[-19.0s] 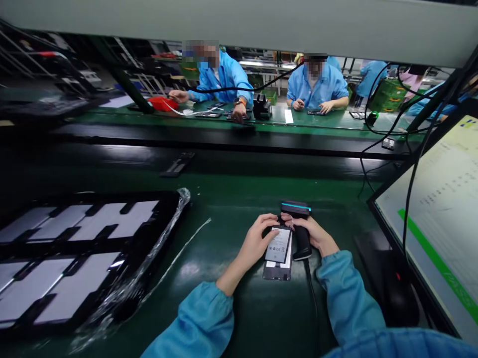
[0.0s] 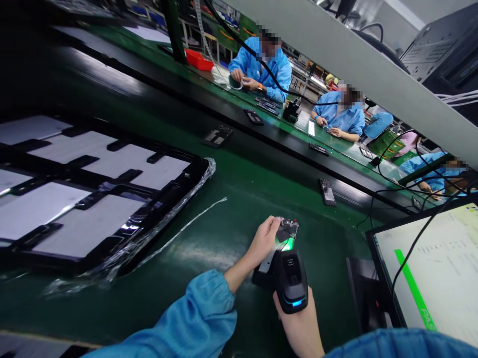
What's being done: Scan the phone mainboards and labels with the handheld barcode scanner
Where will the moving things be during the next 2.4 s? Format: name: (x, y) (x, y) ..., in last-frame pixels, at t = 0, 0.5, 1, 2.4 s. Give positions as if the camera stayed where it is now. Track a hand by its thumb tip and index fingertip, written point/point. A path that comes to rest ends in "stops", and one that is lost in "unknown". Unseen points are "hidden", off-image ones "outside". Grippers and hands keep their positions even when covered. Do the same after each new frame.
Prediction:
black handheld barcode scanner: hidden (298, 281) (289, 285) hidden
left hand: (280, 218)/(277, 231) (293, 248)/(288, 218) (287, 226)/(280, 225) (281, 230)/(281, 231)

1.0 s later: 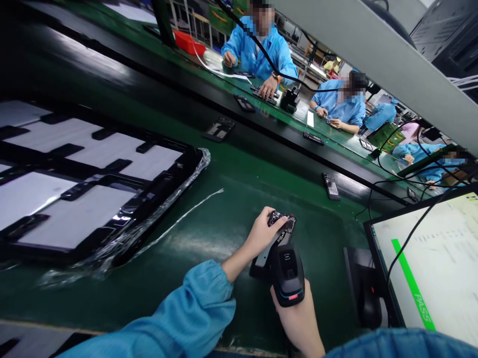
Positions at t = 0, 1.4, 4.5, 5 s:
black handheld barcode scanner: (287, 273) hidden hidden (286, 224)
open phone with exposed mainboard: (272, 245) (278, 246) (264, 257) (263, 262)
flat labeled phone battery: (30, 197) (30, 197) (30, 197) (24, 184)
left hand: (285, 217)/(277, 216) (278, 220)/(278, 222) (274, 218)/(276, 218) (73, 188)/(70, 168)

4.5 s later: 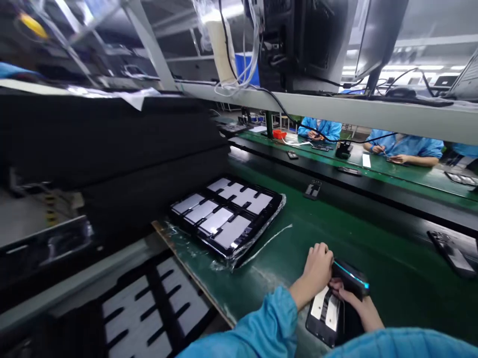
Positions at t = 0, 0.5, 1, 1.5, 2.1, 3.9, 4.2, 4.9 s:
black handheld barcode scanner: hidden (347, 269) (351, 276) (356, 284) (373, 281) hidden hidden outside
flat labeled phone battery: (216, 221) (221, 214) (273, 229) (326, 243) (334, 320) hidden hidden hidden
open phone with exposed mainboard: hidden hidden hidden hidden hidden outside outside (285, 276)
left hand: (334, 261)/(336, 262) (234, 217)/(235, 207) unknown

